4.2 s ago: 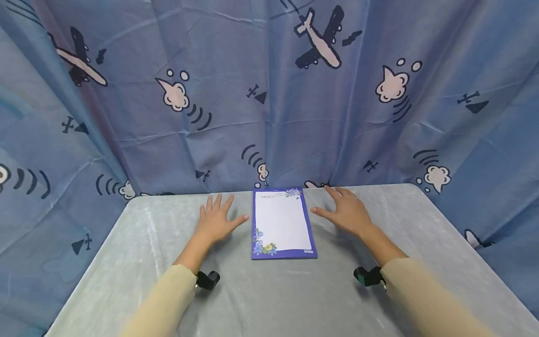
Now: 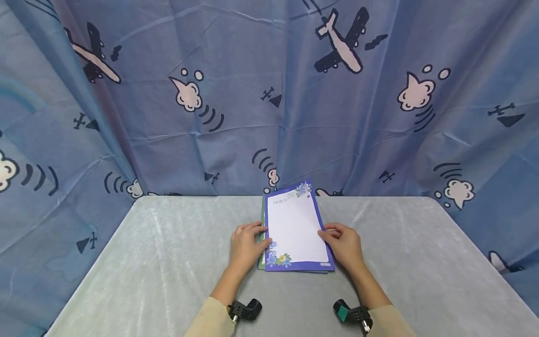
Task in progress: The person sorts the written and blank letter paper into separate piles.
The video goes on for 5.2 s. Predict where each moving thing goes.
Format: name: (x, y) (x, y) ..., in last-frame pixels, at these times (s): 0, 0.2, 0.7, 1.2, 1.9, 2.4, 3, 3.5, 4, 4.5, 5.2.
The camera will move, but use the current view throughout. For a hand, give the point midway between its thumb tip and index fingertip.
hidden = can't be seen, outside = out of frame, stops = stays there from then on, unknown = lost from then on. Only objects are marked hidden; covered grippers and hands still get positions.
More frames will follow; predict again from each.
purple-bordered floral letter paper: (296, 228) (297, 226) (299, 225) (301, 225) (314, 216) (341, 215) (361, 218) (355, 228) (353, 232) stops
left hand: (279, 232) (279, 233) (281, 232) (281, 229) (296, 219) (323, 217) (342, 218) (337, 227) (337, 232) stops
right hand: (330, 229) (331, 228) (333, 227) (334, 221) (349, 216) (376, 211) (396, 213) (391, 227) (387, 229) stops

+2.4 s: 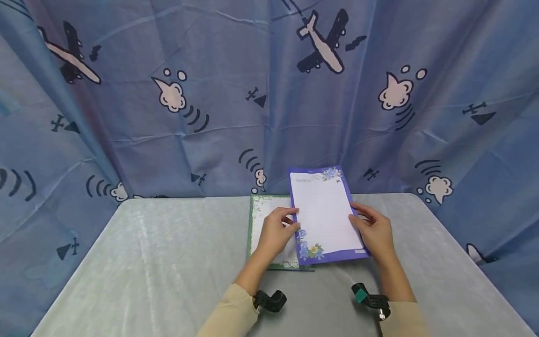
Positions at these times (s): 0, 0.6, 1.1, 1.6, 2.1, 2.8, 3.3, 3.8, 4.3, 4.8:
purple-bordered floral letter paper: (325, 213) (345, 215) (340, 226) stops
left hand: (308, 216) (327, 216) (323, 225) (323, 230) (325, 230) (326, 231) (326, 231) (320, 232) (285, 226) (260, 225)
right hand: (359, 209) (379, 210) (375, 224) (371, 226) (371, 228) (369, 228) (360, 227) stops

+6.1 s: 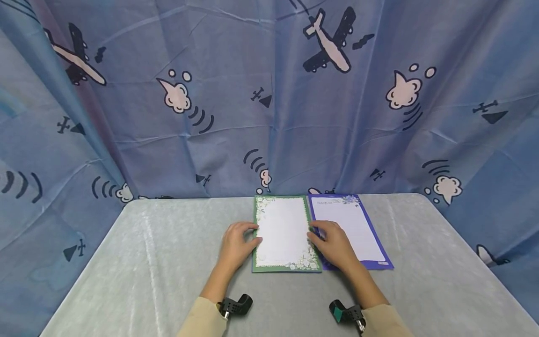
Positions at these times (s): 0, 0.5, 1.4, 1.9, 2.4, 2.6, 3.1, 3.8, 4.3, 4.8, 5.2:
green-bordered floral letter paper: (284, 233) (283, 232) (285, 232) (285, 229) (285, 227) (285, 226) (284, 228) (283, 228) (280, 226) (271, 220) (256, 210)
left hand: (269, 232) (269, 233) (269, 233) (270, 232) (269, 230) (269, 229) (267, 228) (266, 227) (261, 223) (252, 215) (236, 207)
right hand: (317, 228) (313, 233) (313, 235) (314, 233) (319, 227) (318, 224) (317, 225) (316, 226) (314, 223) (306, 218) (293, 208)

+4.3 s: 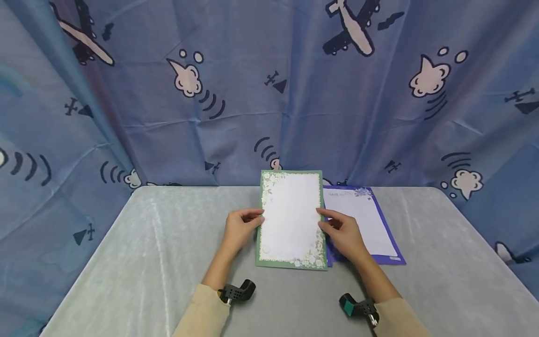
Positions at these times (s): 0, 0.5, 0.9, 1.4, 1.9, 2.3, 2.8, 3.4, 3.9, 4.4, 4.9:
green-bordered floral letter paper: (291, 218) (283, 212) (268, 202) (246, 190) (234, 193) (228, 199) (229, 212) (232, 220) stops
left hand: (272, 214) (263, 206) (248, 197) (224, 188) (211, 187) (207, 192) (213, 205) (216, 214) (219, 217) stops
right hand: (326, 216) (319, 210) (306, 200) (286, 186) (274, 190) (267, 199) (265, 208) (265, 216) stops

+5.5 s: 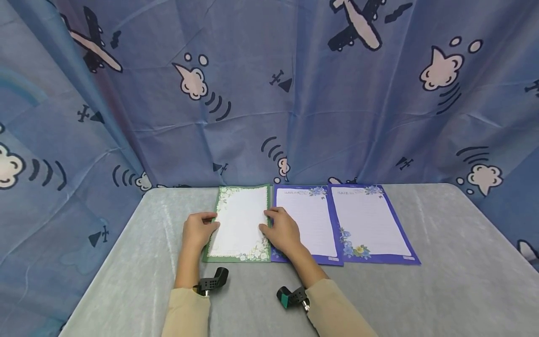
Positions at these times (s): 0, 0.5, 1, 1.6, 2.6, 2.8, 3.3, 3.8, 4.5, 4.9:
left hand: (227, 218) (227, 218) (225, 216) (236, 207) (285, 218) (286, 219) (289, 225) (291, 228) (290, 225) (291, 217)
right hand: (271, 217) (271, 216) (272, 216) (290, 208) (342, 215) (342, 217) (340, 221) (340, 221) (341, 217) (343, 214)

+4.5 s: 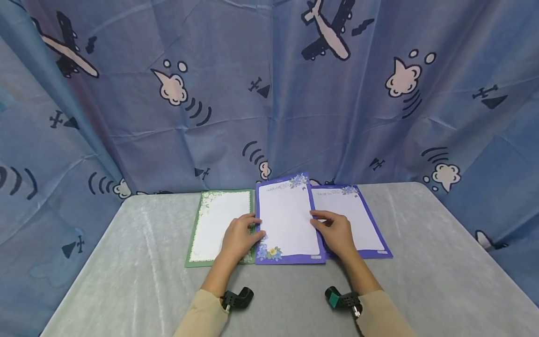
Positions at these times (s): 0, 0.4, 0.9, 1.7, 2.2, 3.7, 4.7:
purple-bordered floral letter paper: (287, 220) (288, 217) (289, 216) (309, 204) (335, 199) (349, 215) (345, 221)
left hand: (272, 226) (272, 218) (271, 212) (289, 199) (312, 190) (332, 212) (333, 223)
right hand: (320, 216) (322, 213) (323, 209) (349, 197) (378, 190) (387, 205) (379, 215)

